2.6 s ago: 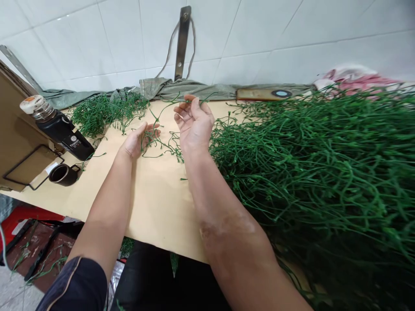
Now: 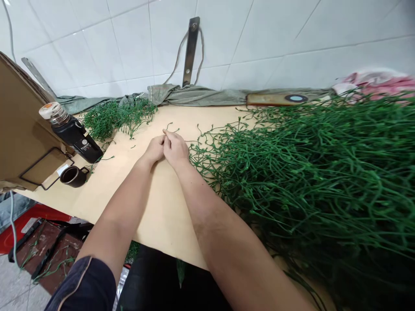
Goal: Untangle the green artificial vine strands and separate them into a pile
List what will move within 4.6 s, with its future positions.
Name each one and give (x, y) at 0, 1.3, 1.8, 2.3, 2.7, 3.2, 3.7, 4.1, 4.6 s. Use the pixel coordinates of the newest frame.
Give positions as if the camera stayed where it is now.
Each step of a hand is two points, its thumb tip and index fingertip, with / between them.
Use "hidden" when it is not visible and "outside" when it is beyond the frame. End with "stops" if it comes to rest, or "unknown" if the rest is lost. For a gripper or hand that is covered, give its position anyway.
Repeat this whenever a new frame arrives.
small bunch of green vine strands: hidden (135, 129) (128, 125) (154, 141) (153, 150) (158, 158) (163, 164) stops
left hand: (167, 143)/(171, 144) (136, 130)/(137, 131) (129, 126)/(127, 126) (165, 155)/(160, 161) (166, 161)/(160, 167) (151, 145)/(154, 150) (166, 154)/(168, 157) (163, 152)/(164, 157) (162, 150)/(167, 155)
right hand: (167, 140)/(163, 132) (159, 144)/(156, 141) (159, 146)/(155, 144) (166, 136)/(167, 133) (158, 142)/(162, 150) (166, 161)/(167, 168) (164, 174)/(165, 183) (168, 175)/(169, 187) (219, 172)/(220, 185)

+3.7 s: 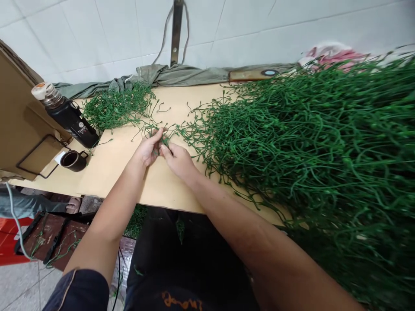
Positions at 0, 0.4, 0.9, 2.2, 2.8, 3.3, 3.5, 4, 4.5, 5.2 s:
small bunch of green vine strands: (160, 138) (159, 138) (160, 138) (159, 136) (155, 133) (156, 134) (155, 135) (154, 133) (155, 135) (151, 131)
left hand: (163, 127)/(165, 131) (159, 128)/(160, 132) (158, 126)/(163, 130) (157, 123)/(160, 128) (151, 123)/(155, 128) (153, 123)/(157, 128) (150, 123)/(151, 128) (149, 123)/(153, 127) (150, 122)/(154, 125) (147, 122)/(156, 122)
right hand: (162, 146)/(163, 155) (165, 147)/(167, 158) (211, 133)/(211, 147) (166, 144)/(167, 152) (243, 118)/(250, 105) (159, 142)/(157, 145) (160, 148)/(158, 153) (198, 128)/(195, 128) (162, 141)/(159, 143) (246, 114)/(246, 112)

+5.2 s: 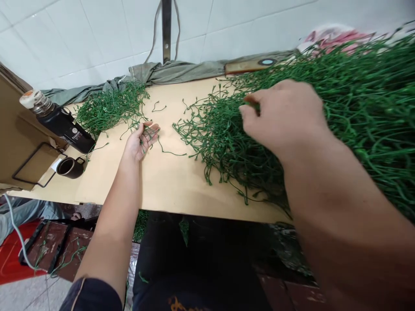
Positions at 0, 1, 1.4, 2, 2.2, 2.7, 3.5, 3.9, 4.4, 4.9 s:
small bunch of green vine strands: (147, 133) (145, 137) (145, 132) (150, 131) (154, 129) (146, 130) (146, 132) (147, 136) (148, 134) (148, 141)
left hand: (142, 124)/(151, 123) (140, 123)/(143, 126) (136, 123)/(143, 124) (168, 132)/(165, 133) (168, 132)/(167, 130) (137, 117)/(151, 118) (144, 123)/(146, 122) (145, 121)/(152, 122) (146, 122)/(147, 128) (148, 126)/(149, 130)
right hand: (243, 110)/(243, 107) (154, 146)/(153, 151) (176, 143)/(176, 146) (151, 125)/(152, 128) (159, 123)/(156, 124) (155, 131)/(155, 127) (152, 131)/(151, 133) (153, 133)/(151, 134) (152, 130)/(151, 135) (151, 141)/(153, 144)

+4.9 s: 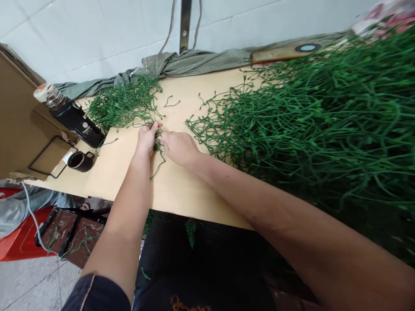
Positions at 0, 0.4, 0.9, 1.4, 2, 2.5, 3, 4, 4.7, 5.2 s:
small bunch of green vine strands: (158, 137) (154, 136) (156, 131) (154, 130) (149, 129) (158, 125) (157, 124) (150, 134) (153, 124) (150, 128)
left hand: (158, 122)/(160, 126) (151, 119)/(154, 124) (153, 116)/(158, 119) (153, 116)/(159, 121) (140, 117)/(147, 122) (151, 113)/(163, 113) (146, 111)/(158, 111) (153, 124)/(153, 125) (150, 115)/(155, 112) (150, 115)/(152, 123)
right hand: (162, 138)/(163, 141) (171, 127)/(172, 139) (192, 121)/(187, 119) (157, 132)/(153, 129) (159, 149)/(155, 154) (154, 136)/(158, 134) (166, 128)/(163, 134) (152, 140)/(150, 145) (171, 122)/(174, 128) (159, 127)/(161, 136)

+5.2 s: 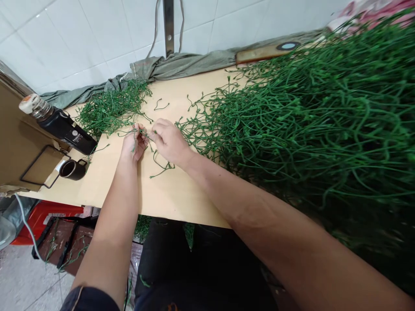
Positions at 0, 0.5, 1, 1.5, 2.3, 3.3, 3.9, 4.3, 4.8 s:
small bunch of green vine strands: (139, 134) (137, 136) (137, 137) (142, 137) (135, 136) (135, 137) (153, 138) (160, 142) (154, 131)
left hand: (139, 121)/(141, 129) (142, 123)/(142, 130) (136, 123)/(137, 130) (143, 124)/(143, 131) (132, 123)/(134, 131) (128, 121)/(130, 130) (153, 123)/(152, 135) (164, 133)/(161, 139) (149, 121)/(155, 127)
right hand: (147, 133)/(150, 141) (143, 138)/(139, 142) (140, 151)/(136, 155) (147, 136)/(150, 133) (127, 166)/(128, 169) (126, 176)/(124, 179) (198, 94)/(231, 78) (144, 127)/(150, 131) (152, 107)/(155, 120)

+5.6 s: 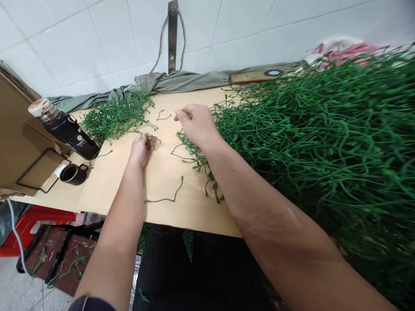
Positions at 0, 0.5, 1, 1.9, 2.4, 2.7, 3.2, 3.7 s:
small bunch of green vine strands: (150, 140) (159, 141) (155, 137) (147, 131) (151, 128) (147, 127) (146, 131) (143, 134)
left hand: (146, 132)/(148, 137) (155, 133)/(156, 139) (169, 144)/(167, 143) (145, 128)/(146, 134) (154, 133)/(149, 136) (145, 125)/(145, 134) (145, 126)/(146, 131) (137, 127)/(139, 130)
right hand: (175, 108)/(174, 120) (157, 127)/(163, 125) (152, 129)/(153, 134) (153, 130)/(156, 133) (156, 123)/(155, 129) (151, 123)/(150, 128) (150, 122)/(150, 128) (146, 132)/(151, 133)

